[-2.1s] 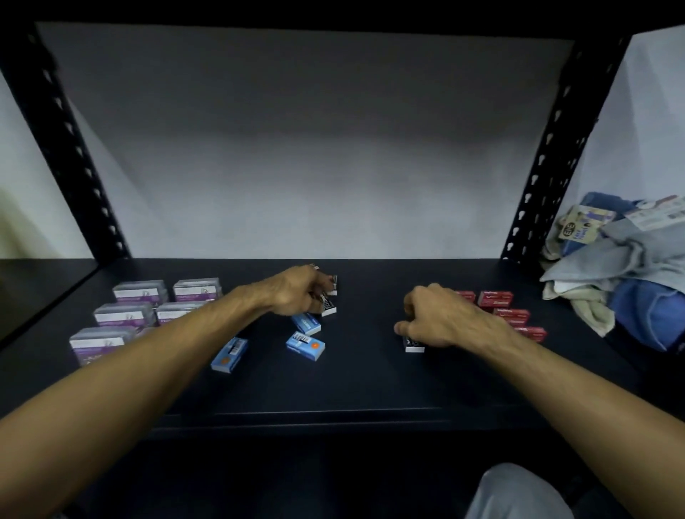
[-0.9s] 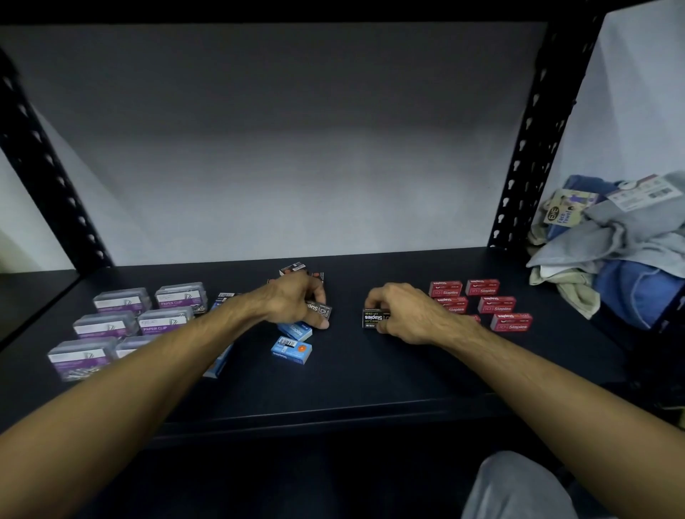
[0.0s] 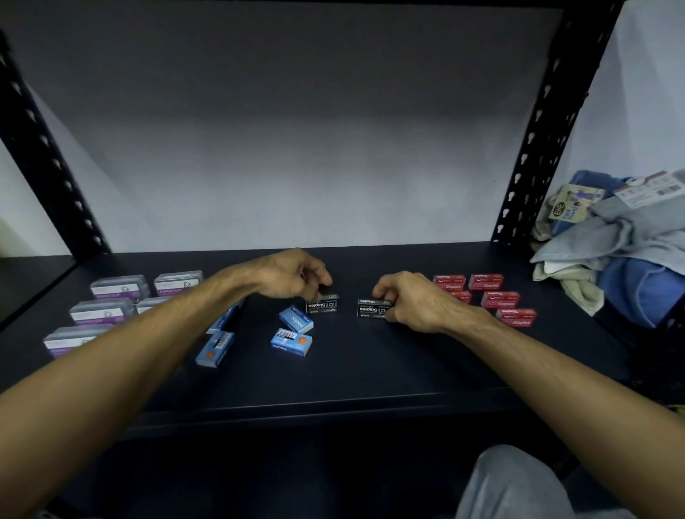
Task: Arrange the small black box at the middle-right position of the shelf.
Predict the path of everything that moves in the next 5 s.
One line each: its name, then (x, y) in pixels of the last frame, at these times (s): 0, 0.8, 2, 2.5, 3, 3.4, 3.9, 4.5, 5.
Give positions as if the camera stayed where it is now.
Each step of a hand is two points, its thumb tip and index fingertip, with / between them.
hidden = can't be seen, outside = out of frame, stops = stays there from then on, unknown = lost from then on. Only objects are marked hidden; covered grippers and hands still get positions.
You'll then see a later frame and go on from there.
small black staples box: (322, 304) (329, 297) (335, 283) (354, 279) stops
small black staples box: (374, 308) (373, 309) (373, 287) (380, 277) stops
small black staples box: (319, 271) (319, 271) (319, 271) (319, 271) (319, 271) (319, 271) (319, 271) (313, 273) (301, 259)
left hand: (314, 298)/(329, 287) (326, 302)/(338, 291) (330, 290)/(336, 279) (349, 282)/(355, 274) (350, 286)/(355, 277) (328, 252)/(328, 250) (298, 263)/(301, 256) (293, 268)/(298, 253) (286, 263)/(289, 255)
right hand: (393, 313)/(374, 297) (383, 313)/(373, 305) (387, 284)/(372, 276) (394, 278)/(380, 275) (397, 277)/(382, 273) (379, 260)/(376, 255) (315, 261)/(324, 263) (311, 267)/(319, 259) (303, 269)/(307, 262)

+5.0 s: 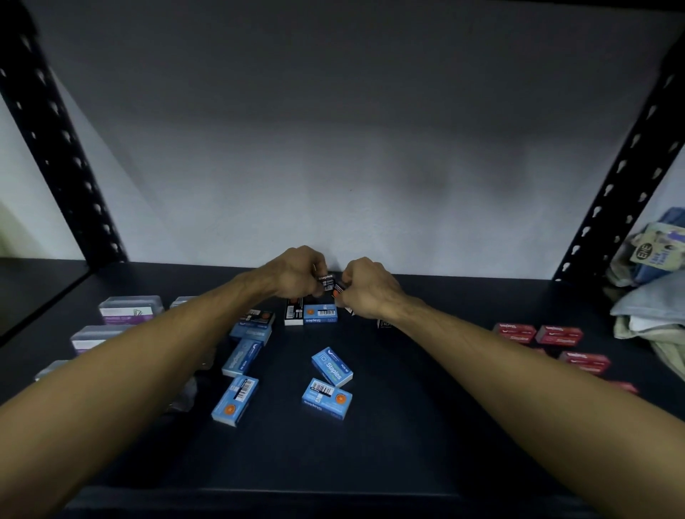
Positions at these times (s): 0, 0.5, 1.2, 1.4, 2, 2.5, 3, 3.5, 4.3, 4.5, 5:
small black staples box: (325, 284) (351, 316) (374, 358) (374, 358) (378, 358) (393, 341) stops
small black staples box: (342, 294) (379, 323) (418, 383) (421, 386) (429, 386) (452, 354) (456, 357) (455, 358) (452, 367) stops
left hand: (319, 292)/(323, 282) (347, 336)/(345, 314) (371, 374)/(381, 343) (369, 375)/(378, 351) (372, 378)/(376, 350) (391, 351)/(392, 337) (398, 353)/(399, 337) (400, 356)/(400, 339) (282, 305)/(287, 292) (261, 315)/(269, 300) (255, 322)/(264, 310)
right hand: (339, 301)/(344, 294) (379, 335)/(376, 326) (414, 397)/(413, 366) (424, 398)/(414, 360) (431, 393)/(435, 371) (460, 348)/(452, 336) (458, 354)/(461, 350) (452, 354)/(454, 348) (364, 314)/(362, 299) (318, 320)/(314, 306) (289, 323)/(280, 304)

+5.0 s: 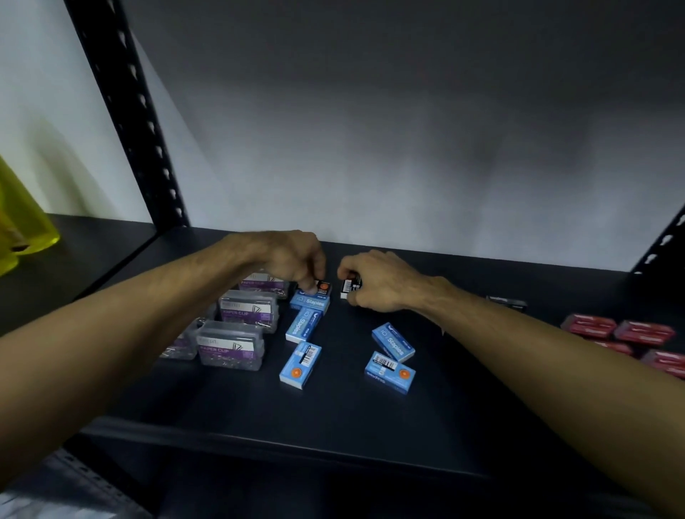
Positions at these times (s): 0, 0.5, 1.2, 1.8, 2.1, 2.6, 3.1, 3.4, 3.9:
small black staples box: (316, 288) (318, 284) (320, 276) (321, 280) (325, 281) (326, 268) (402, 292) (452, 342) (457, 355)
small black staples box: (349, 287) (345, 293) (354, 286) (356, 287) (357, 286) (370, 270) (473, 314) (509, 368) (521, 358)
left hand: (314, 291)/(322, 280) (325, 287)/(325, 279) (331, 279)/(335, 261) (309, 285)/(331, 279) (319, 283)/(326, 277) (299, 263)/(320, 260) (372, 284)/(398, 282) (442, 342)/(453, 326) (448, 355)/(456, 338)
right hand: (348, 295)/(338, 275) (327, 280)/(360, 296) (357, 286)/(354, 280) (367, 290)/(357, 281) (369, 287)/(361, 283) (380, 274)/(376, 272) (478, 322)/(481, 314) (520, 371)/(516, 359) (537, 371)/(546, 358)

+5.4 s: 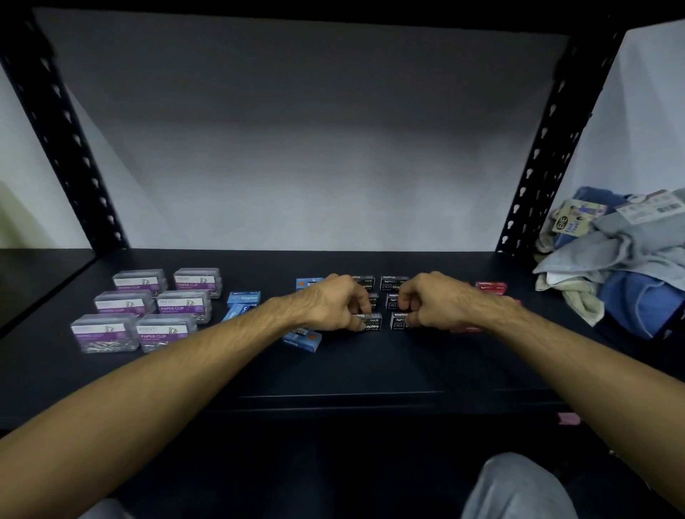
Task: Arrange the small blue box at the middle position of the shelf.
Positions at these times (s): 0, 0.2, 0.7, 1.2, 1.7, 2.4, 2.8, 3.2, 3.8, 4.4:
small blue staples box: (244, 297) (244, 297) (244, 297) (257, 293) (264, 289) (266, 283) stops
left hand: (367, 324)/(369, 311) (348, 294)/(345, 291) (243, 294)/(256, 286) (259, 298)/(262, 285) (257, 298)/(267, 286) (258, 287)/(265, 281) (261, 286)/(268, 280) (265, 285)/(273, 271) (250, 300)/(246, 298) (259, 311)/(250, 304)
right hand: (404, 321)/(405, 313) (399, 303)/(402, 298) (333, 278)/(328, 276) (314, 290)/(307, 278) (313, 283)/(304, 280) (318, 281)/(310, 276) (317, 284)/(308, 279) (313, 283)/(306, 271) (311, 281)/(307, 279) (306, 295)/(306, 295)

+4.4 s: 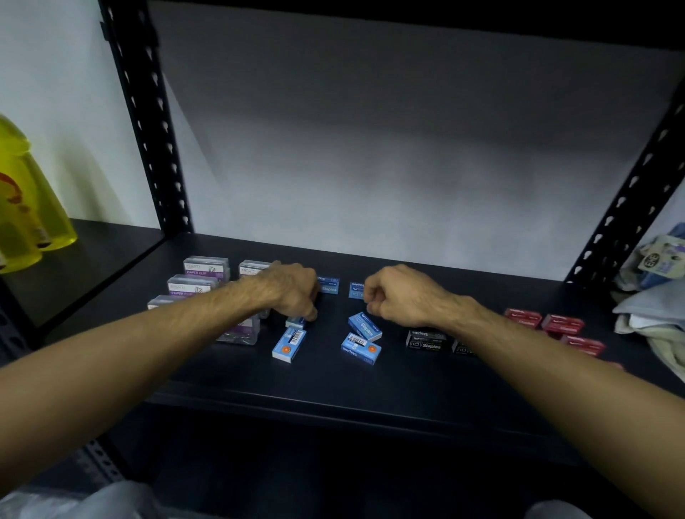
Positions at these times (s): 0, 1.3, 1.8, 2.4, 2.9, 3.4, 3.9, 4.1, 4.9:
small blue staples box: (296, 320) (306, 317) (311, 308) (323, 303) stops
small blue staples box: (365, 326) (363, 324) (361, 318) (359, 309) stops
small blue staples box: (289, 344) (289, 344) (289, 344) (289, 344) (289, 344) (303, 342) (318, 341) stops
left hand: (318, 313)/(308, 304) (313, 323)/(317, 307) (312, 309)/(319, 302) (324, 303)/(329, 295) (327, 297)/(329, 277) (306, 349)/(302, 332) (310, 347)/(322, 334) (308, 330)/(328, 322) (309, 332)/(325, 322)
right hand: (369, 304)/(367, 304) (375, 317)/(363, 314) (367, 318)/(364, 312) (365, 307)/(363, 301) (361, 303)/(358, 293) (351, 360)/(351, 335) (357, 365)/(350, 345) (362, 351)/(352, 342) (376, 342)/(357, 328)

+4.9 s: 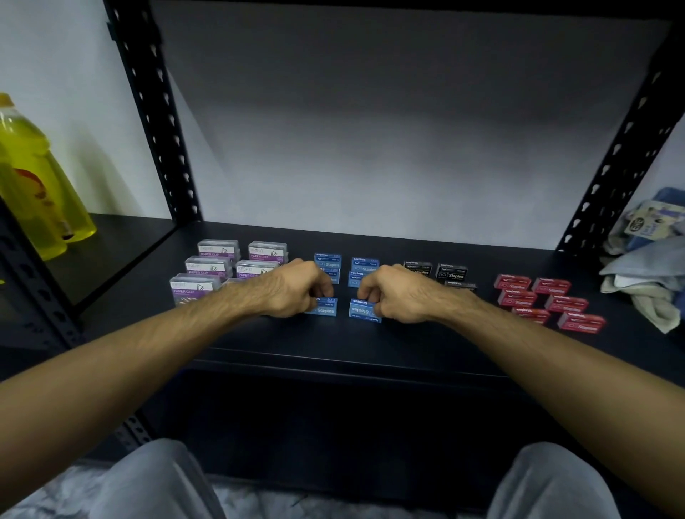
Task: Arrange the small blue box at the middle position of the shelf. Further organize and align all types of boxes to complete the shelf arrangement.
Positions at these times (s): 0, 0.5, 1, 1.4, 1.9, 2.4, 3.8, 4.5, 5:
left hand: (316, 301)/(330, 292) (319, 299)/(330, 290) (322, 296)/(331, 286) (321, 295)/(331, 285) (321, 297)/(330, 289) (324, 284)/(329, 269) (208, 287)/(217, 270) (202, 255)/(204, 235) (208, 283)/(226, 258)
right hand: (377, 307)/(360, 295) (376, 301)/(361, 291) (368, 300)/(351, 282) (366, 298)/(358, 291) (366, 302)/(364, 301) (351, 294)/(353, 289) (247, 292)/(248, 266) (236, 286)/(241, 241) (254, 290)/(243, 251)

